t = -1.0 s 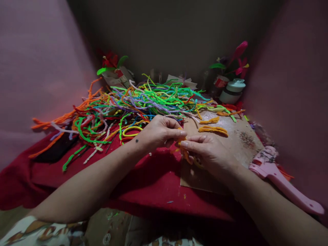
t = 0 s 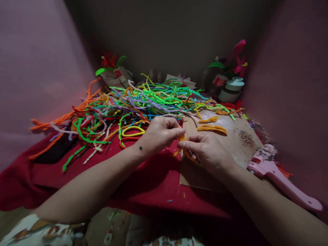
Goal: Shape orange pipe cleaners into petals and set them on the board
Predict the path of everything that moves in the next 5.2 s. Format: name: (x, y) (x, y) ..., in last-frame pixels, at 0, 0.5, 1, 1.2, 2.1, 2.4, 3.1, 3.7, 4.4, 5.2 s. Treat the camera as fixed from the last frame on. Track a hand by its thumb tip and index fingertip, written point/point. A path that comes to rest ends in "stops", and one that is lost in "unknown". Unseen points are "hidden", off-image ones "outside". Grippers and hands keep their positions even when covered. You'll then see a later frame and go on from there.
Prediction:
orange pipe cleaner petal: (182, 141) (191, 133) (198, 127) (198, 124) (196, 127) (191, 132) (185, 136) (187, 136) (185, 140) (190, 132)
left hand: (186, 132)/(181, 138) (187, 138)/(180, 143) (182, 121)/(178, 127) (195, 134)/(192, 140) (192, 132)/(185, 135) (187, 130)/(184, 133) (184, 137)/(185, 136) (184, 139)/(186, 135) (186, 131)/(186, 136) (187, 135)/(183, 139)
right hand: (179, 144)/(186, 153) (186, 132)/(191, 141) (194, 123)/(196, 132) (194, 124)/(194, 130) (192, 128)/(193, 135) (188, 135)/(187, 137) (183, 139)/(183, 144) (183, 140)/(187, 148) (180, 143)/(188, 153) (195, 127)/(191, 134)

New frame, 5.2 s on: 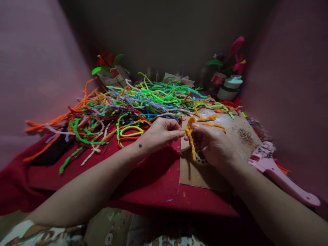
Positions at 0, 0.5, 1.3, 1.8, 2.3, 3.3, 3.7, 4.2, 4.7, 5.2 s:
orange pipe cleaner petal: (189, 131) (187, 131) (188, 130) (191, 130) (194, 126) (199, 124) (199, 122) (194, 125) (187, 129) (184, 131)
left hand: (186, 134)/(182, 138) (186, 129)/(185, 131) (187, 128)/(184, 131) (183, 124)/(180, 131) (194, 142)/(188, 145) (192, 144)/(183, 146) (188, 144)/(184, 148) (186, 126)/(181, 131) (184, 133)/(180, 138) (186, 132)/(184, 136)
right hand: (194, 125)/(190, 133) (188, 135)/(188, 140) (186, 135)/(187, 139) (188, 132)/(190, 134) (191, 129)/(193, 132) (196, 126)/(201, 129) (195, 125)/(200, 129) (190, 129)/(192, 132) (186, 135)/(191, 142) (184, 140)/(187, 147)

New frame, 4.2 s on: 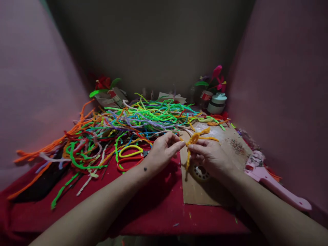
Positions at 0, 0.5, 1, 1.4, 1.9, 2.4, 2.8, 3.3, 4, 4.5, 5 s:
orange pipe cleaner petal: (192, 141) (187, 146) (184, 148) (184, 152) (186, 147) (194, 139) (194, 143) (195, 141) (187, 147) (186, 148) (188, 150)
left hand: (185, 144)/(181, 149) (184, 150)/(181, 155) (186, 149)/(185, 153) (185, 150)/(183, 156) (184, 153)/(180, 158) (181, 142)/(179, 149) (192, 161)/(189, 163) (188, 159)/(185, 163) (183, 150)/(180, 155) (186, 158)/(184, 162) (185, 156)/(183, 151)
right hand: (189, 145)/(191, 148) (186, 151)/(192, 158) (185, 157)/(189, 164) (185, 158)/(191, 164) (186, 149)/(192, 157) (190, 142)/(192, 147) (189, 146)/(192, 151) (190, 143)/(194, 146) (184, 153)/(185, 154) (183, 154)/(184, 154) (183, 154)/(185, 158)

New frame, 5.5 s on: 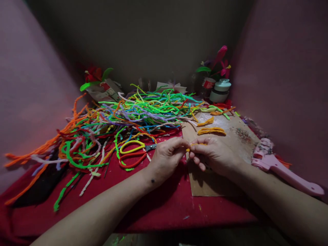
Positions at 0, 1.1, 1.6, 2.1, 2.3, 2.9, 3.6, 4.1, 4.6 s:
orange pipe cleaner petal: (188, 149) (193, 147) (181, 157) (186, 149) (185, 146) (190, 116) (206, 123) stops
left hand: (186, 150)/(192, 151) (188, 160)/(188, 160) (185, 146)/(186, 161) (182, 157)/(182, 163) (176, 153)/(179, 154) (187, 129)/(187, 130) (196, 124)/(195, 127) (133, 123)/(135, 124) (137, 136)/(139, 135)
right hand: (188, 147)/(191, 153) (194, 151)/(195, 154) (191, 152)/(190, 153) (190, 150)/(190, 157) (192, 148)/(188, 152) (194, 153)/(191, 146) (190, 162)/(188, 165) (194, 156)/(187, 154) (193, 156)/(187, 154)

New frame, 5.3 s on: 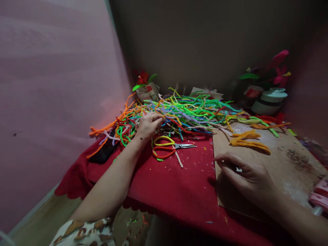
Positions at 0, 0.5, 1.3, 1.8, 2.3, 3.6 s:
long orange pipe cleaner: (163, 116) (153, 104) (237, 146) (242, 146) (249, 156) (251, 140)
left hand: (164, 120)/(165, 121) (159, 110)/(159, 111) (219, 152)/(216, 158) (214, 153)/(213, 156) (222, 161)/(221, 164) (214, 152)/(215, 158)
right hand: (224, 165)/(217, 163) (223, 163)/(216, 161) (248, 138)/(226, 141) (266, 126)/(245, 131) (274, 122)/(267, 134) (297, 114)/(273, 116)

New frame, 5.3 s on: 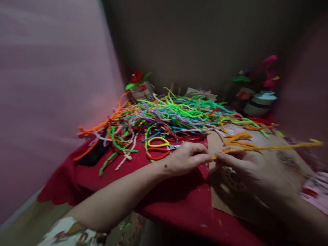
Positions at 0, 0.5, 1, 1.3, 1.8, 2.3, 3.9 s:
long orange pipe cleaner: (264, 148) (244, 150) (246, 137) (244, 130) (241, 135) (241, 139) hidden
left hand: (212, 159)/(209, 165) (211, 164)/(207, 168) (213, 165)/(210, 171) (210, 158)/(205, 164) (210, 156)/(202, 162) (205, 156)/(198, 162) unknown

